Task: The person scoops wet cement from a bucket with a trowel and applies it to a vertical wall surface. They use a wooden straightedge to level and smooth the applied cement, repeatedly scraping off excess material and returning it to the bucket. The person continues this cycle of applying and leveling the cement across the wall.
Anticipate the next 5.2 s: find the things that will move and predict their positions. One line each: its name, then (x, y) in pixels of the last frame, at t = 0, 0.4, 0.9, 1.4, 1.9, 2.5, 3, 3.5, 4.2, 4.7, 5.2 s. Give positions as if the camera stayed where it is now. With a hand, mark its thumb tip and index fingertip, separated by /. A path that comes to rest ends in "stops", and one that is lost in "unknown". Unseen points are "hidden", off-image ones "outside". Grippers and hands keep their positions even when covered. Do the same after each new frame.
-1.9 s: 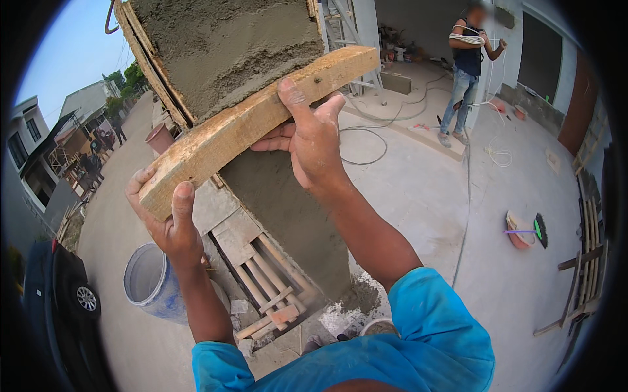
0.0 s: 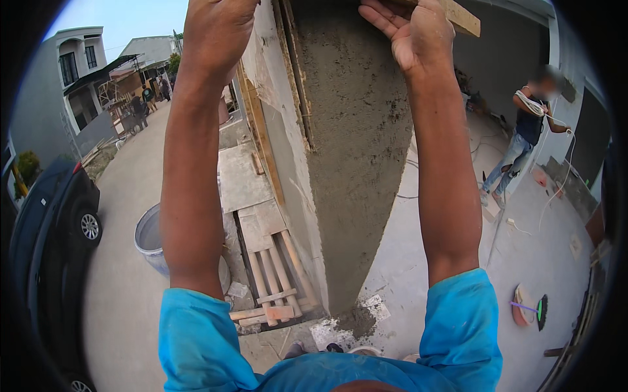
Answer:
wooden straightedge: (459, 17) (358, 71) (362, 59) (355, 34) (361, 123) (369, 217) (282, 175) (362, 254) (334, 336) (320, 356) (347, 360)
metal trowel with wooden handle: hidden hidden hidden hidden hidden hidden hidden hidden hidden (348, 370) (347, 383)
left hand: outside (310, 71)/(272, 52) (305, 66)/(274, 45) (276, 46)/(264, 28) (312, 142)/(276, 112) (328, 246)/(303, 226) (315, 185)/(289, 153) (326, 282)/(312, 266) (298, 342)/(305, 338) (296, 361)/(298, 356) (336, 365)/(334, 363)
right hand: outside (413, 49)/(417, 63) (422, 43)/(402, 49) (413, 17)/(397, 24) (416, 99)/(407, 104) (396, 203)/(401, 199) (415, 136)/(397, 130) (377, 250)/(385, 245) (348, 349)/(347, 349) (342, 367)/(343, 375) (336, 391)/(342, 391)

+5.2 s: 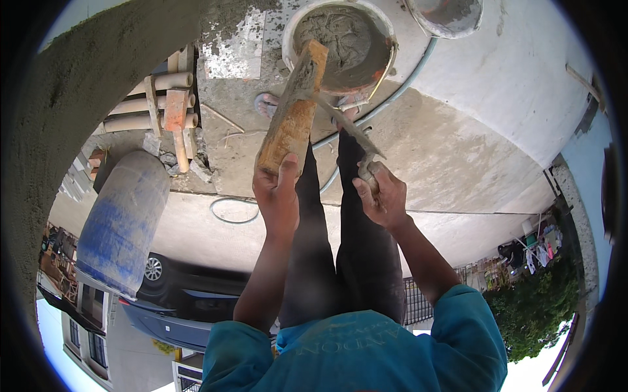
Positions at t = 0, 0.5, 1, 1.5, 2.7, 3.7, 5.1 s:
wooden straightedge: (295, 110) (309, 100) (311, 102) (314, 106) (235, 159) (216, 149) (224, 147)
metal trowel with wooden handle: (355, 135) (357, 73) (352, 78) (369, 57) (352, 75) (285, 5) (300, 43)
left hand: (288, 159)/(283, 145) (305, 150)/(289, 134) (303, 168)/(283, 123) (285, 172)/(299, 132) (221, 229)/(196, 217) (195, 201)/(187, 197) (209, 197)/(200, 191)
right hand: (354, 180)/(363, 165) (360, 112)/(368, 107) (365, 120)/(373, 112) (388, 89)/(392, 77) (342, 121)/(347, 110) (276, 16)/(283, 19) (286, 76)/(291, 72)

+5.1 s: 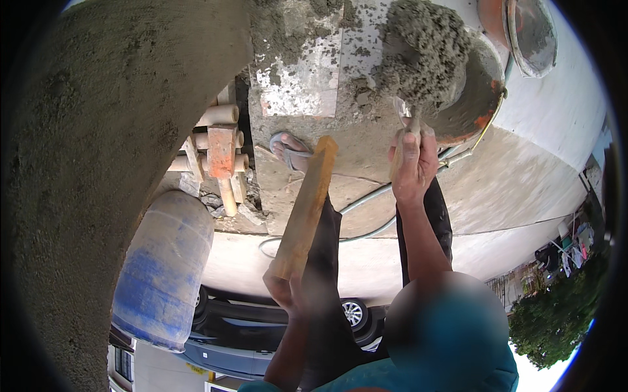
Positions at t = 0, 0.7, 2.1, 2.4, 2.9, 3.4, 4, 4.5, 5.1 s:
wooden straightedge: (304, 209) (301, 198) (291, 208) (291, 214) (302, 207) (305, 203) (299, 200) (301, 201) (293, 211)
metal trowel with wooden handle: (420, 83) outside (315, 36) (283, 39) (401, 90) (334, 2) (321, 15) (320, 42) (278, 50)
left hand: (294, 274)/(277, 263) (294, 271)/(278, 260) (290, 272)/(271, 262) (291, 273)/(269, 264) (297, 270)/(278, 261) (300, 262)/(293, 256) (297, 264)/(287, 254) (299, 267)/(279, 259) (296, 271)/(275, 262)
right hand: (408, 131)/(404, 120) outside (307, 63)/(311, 61) (279, 56)/(285, 54) (390, 135)/(383, 125) (330, 40)/(344, 31) (322, 32)/(330, 24) (320, 77)/(326, 74) (271, 78)/(270, 79)

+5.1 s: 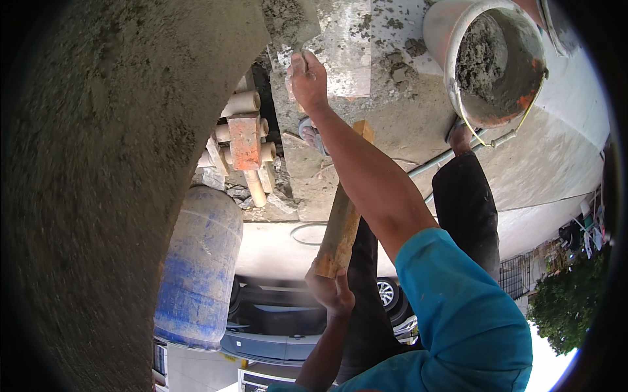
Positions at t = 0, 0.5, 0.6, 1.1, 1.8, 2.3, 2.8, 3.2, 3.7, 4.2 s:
wooden straightedge: (341, 211) (361, 210) (368, 213) (356, 83) (350, 29) (350, 29) (350, 29) (309, 41) (272, 23) (251, 43)
metal trowel with wooden handle: (296, 27) (455, 62) (507, 98) (473, 62) (486, 83) (478, 73) (487, 84) stops
left hand: (341, 269)/(317, 259) (348, 262)/(326, 254) (345, 264)/(326, 253) (303, 167)/(295, 148) (372, 90)/(360, 87) (315, 110)/(314, 87) (375, 293)/(366, 281) (350, 282)/(344, 270) (339, 275)/(335, 266) (338, 273)/(333, 263)
right hand: (294, 58)/(292, 60) (440, 130)/(437, 113) (471, 135)/(481, 121) (479, 95)/(482, 91) (509, 122)/(510, 110) (495, 94)/(499, 87) (338, 72)/(348, 64) (304, 43)/(318, 31) (270, 7)/outside (258, 25)/(272, 13)

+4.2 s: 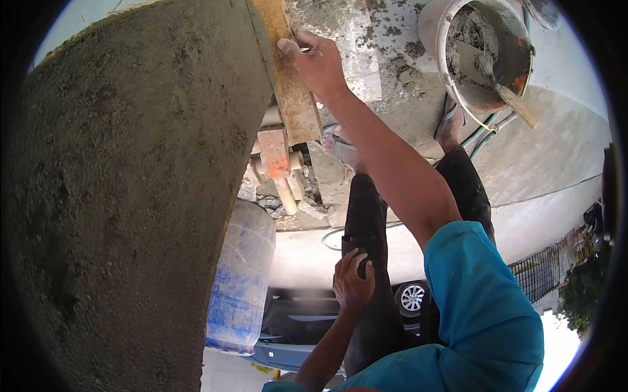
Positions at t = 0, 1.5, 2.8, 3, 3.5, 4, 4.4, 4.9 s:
wooden straightedge: (283, 64) (154, 210) hidden hidden hidden hidden hidden hidden
left hand: (368, 264)/(363, 255) (335, 275)/(330, 261) unknown
right hand: (280, 46)/(288, 34) (232, 53)/(267, 25) unknown

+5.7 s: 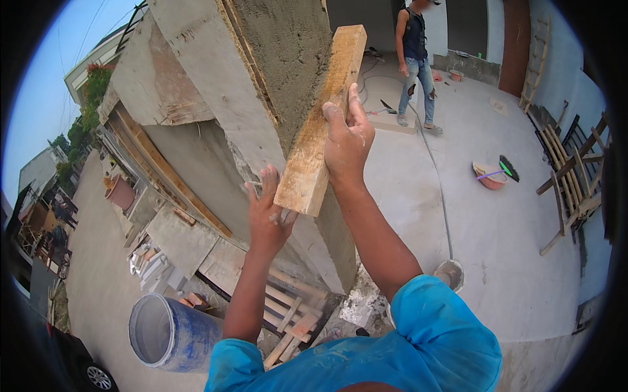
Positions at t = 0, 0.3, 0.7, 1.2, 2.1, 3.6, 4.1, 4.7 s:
wooden straightedge: (322, 118) (312, 51) (295, 24) (288, 83) (370, 308) (378, 327) (320, 354) (324, 343)
metal trowel with wooden handle: (411, 321) (411, 321) (411, 321) (411, 321) (411, 321) (428, 311) (378, 326) (387, 291)
left hand: (295, 210)/(285, 176) (299, 208)/(289, 171) (303, 207)/(292, 169) (313, 218)/(287, 178) (351, 331)/(343, 330) (367, 341)/(362, 342) (311, 362)/(307, 363) (313, 353)/(310, 353)
right hand: (328, 106)/(350, 91) (325, 21)/(349, 17) outside (311, 5)/outside (409, 328)/(416, 322) (419, 328)/(424, 328) (371, 333)/(373, 336) (383, 296)/(385, 298)

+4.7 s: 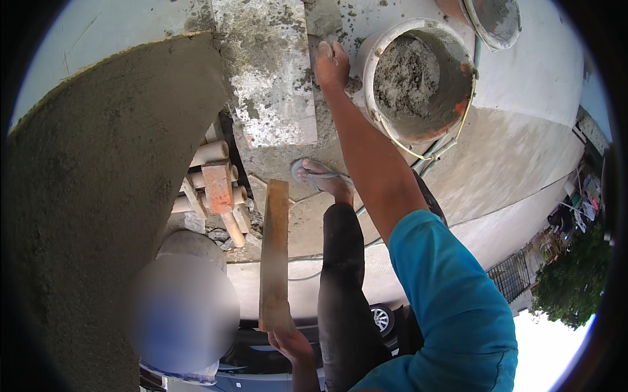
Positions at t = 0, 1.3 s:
wooden straightedge: (275, 255) (291, 226)
metal trowel with wooden handle: (326, 27) (309, 79)
left hand: (280, 326)/(273, 310) (298, 294)/(293, 279)
right hand: (320, 44)/(327, 45) (314, 119)/(325, 120)

